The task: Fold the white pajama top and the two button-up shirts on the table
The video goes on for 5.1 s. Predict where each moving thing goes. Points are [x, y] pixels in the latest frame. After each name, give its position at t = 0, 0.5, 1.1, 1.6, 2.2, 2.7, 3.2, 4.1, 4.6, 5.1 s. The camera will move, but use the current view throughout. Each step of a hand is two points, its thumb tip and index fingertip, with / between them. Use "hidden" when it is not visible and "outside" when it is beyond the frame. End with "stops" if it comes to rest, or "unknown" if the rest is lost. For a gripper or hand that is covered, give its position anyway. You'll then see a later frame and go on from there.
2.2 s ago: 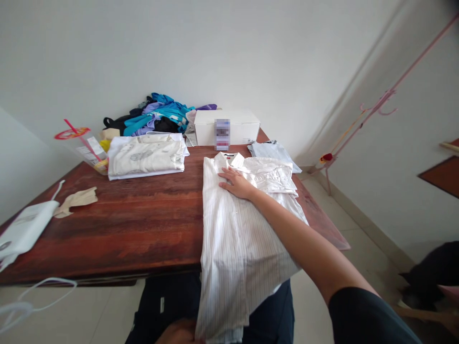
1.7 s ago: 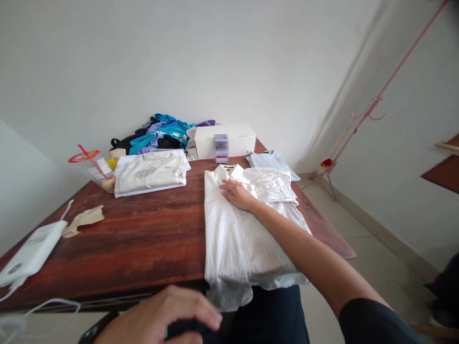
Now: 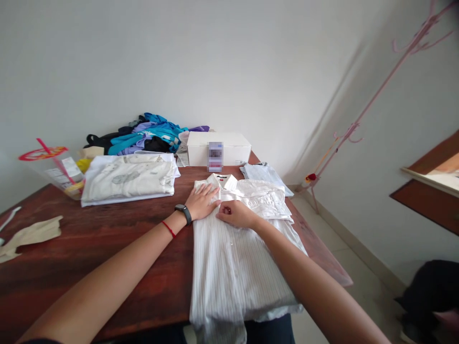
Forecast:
left hand: [220, 202]/[219, 188] [218, 199]/[218, 188] [222, 207]/[227, 195] [222, 207]/[223, 194] stops
right hand: [219, 215]/[225, 218] [219, 215]/[225, 217] [223, 217]/[227, 217] [222, 216]/[227, 217] [221, 217]/[226, 217] [219, 216]/[226, 217] [219, 216]/[225, 216] [239, 198]/[243, 200] unknown

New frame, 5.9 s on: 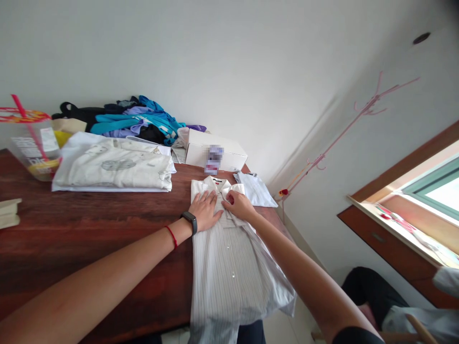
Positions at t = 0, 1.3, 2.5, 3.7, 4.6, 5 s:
white striped button-up shirt: [233, 250] [231, 249] [224, 249] [225, 253] stops
left hand: [222, 211]/[219, 197] [230, 188]/[228, 186] [228, 187]/[225, 189] [233, 183]/[230, 185] [228, 183]/[225, 177] [225, 179]/[225, 179]
right hand: [224, 202]/[229, 202] [231, 202]/[228, 202] outside/[254, 342] [233, 224]/[236, 226] [226, 200]/[229, 187] [220, 202]/[224, 189]

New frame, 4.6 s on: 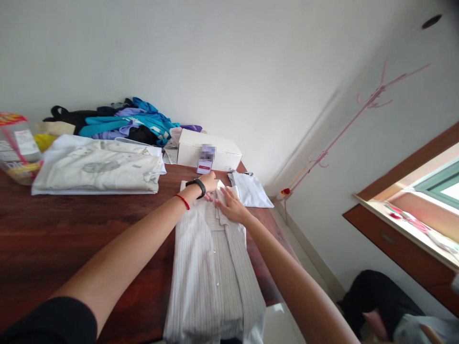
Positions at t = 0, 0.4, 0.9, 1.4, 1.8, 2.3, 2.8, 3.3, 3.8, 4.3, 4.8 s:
left hand: [219, 184]/[216, 178] [214, 180]/[215, 180] [223, 265]/[237, 255] [224, 226]/[224, 228] [224, 233]/[226, 234] [249, 279]/[251, 286] [243, 285]/[240, 283] [272, 302]/[255, 297] [271, 282]/[258, 279] [253, 275]/[260, 274] [283, 317]/[261, 304]
right hand: [216, 202]/[220, 188] [210, 204]/[215, 190] [218, 197]/[216, 188] [228, 196]/[224, 189] [219, 201]/[219, 190] [220, 200]/[219, 191] [220, 200]/[219, 192] [219, 200]/[218, 192] [223, 197]/[220, 193] stops

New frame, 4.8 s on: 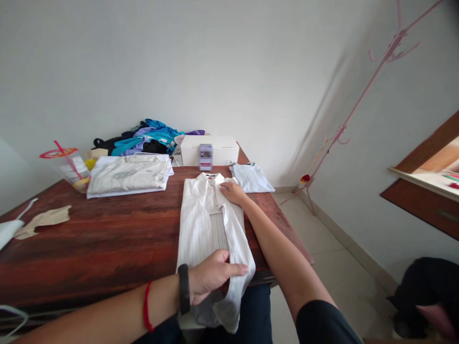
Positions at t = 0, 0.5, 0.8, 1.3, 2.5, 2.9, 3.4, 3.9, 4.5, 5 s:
white striped button-up shirt: [214, 237] [215, 240] [215, 240] [216, 242] [214, 236] [214, 236] [215, 235] [212, 233] [198, 228] [198, 228]
left hand: [253, 268]/[242, 263] [240, 279]/[239, 282] [240, 299]/[244, 307] [249, 322]/[258, 329] unknown
right hand: [221, 188]/[220, 185] [217, 191]/[219, 185] [214, 194]/[219, 184] [214, 194]/[217, 185] [209, 220]/[219, 223] [212, 217]/[212, 221] [227, 195]/[237, 194] [227, 188]/[228, 188] [210, 199]/[214, 185] [207, 199]/[208, 190]

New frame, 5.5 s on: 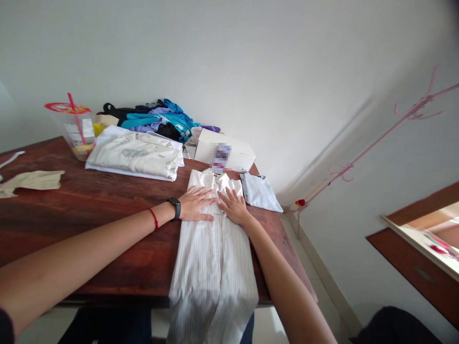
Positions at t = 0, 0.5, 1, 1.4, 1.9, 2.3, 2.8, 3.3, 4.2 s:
white striped button-up shirt: [214, 244] [214, 244] [214, 244] [214, 244] [216, 234] [212, 239] [205, 241] [206, 245] [206, 245]
left hand: [215, 219]/[218, 199] [208, 221]/[215, 199] [208, 222]/[213, 200] [197, 317]/[232, 281] [204, 318]/[227, 306] [177, 343]/[209, 342] [163, 310]/[189, 322] [154, 308]/[191, 317] [146, 312]/[182, 313]
right hand: [217, 203]/[218, 192] [215, 207]/[217, 195] [217, 203]/[216, 195] [222, 198]/[218, 193] [242, 187]/[237, 193] [241, 191]/[239, 198] [238, 193]/[236, 200] [242, 264]/[231, 250] [221, 341]/[214, 315]

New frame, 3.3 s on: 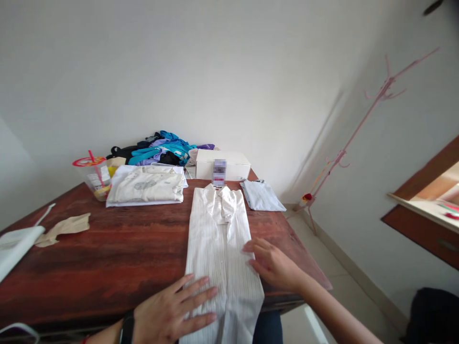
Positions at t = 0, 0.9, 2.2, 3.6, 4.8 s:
white striped button-up shirt: [221, 253] [221, 253] [218, 250] stops
left hand: [185, 316]/[218, 317] [179, 318]/[208, 310] unknown
right hand: [253, 264]/[241, 253] [249, 339]/[237, 313] [268, 302]/[261, 295] [241, 248]/[245, 252] [265, 302]/[243, 266]

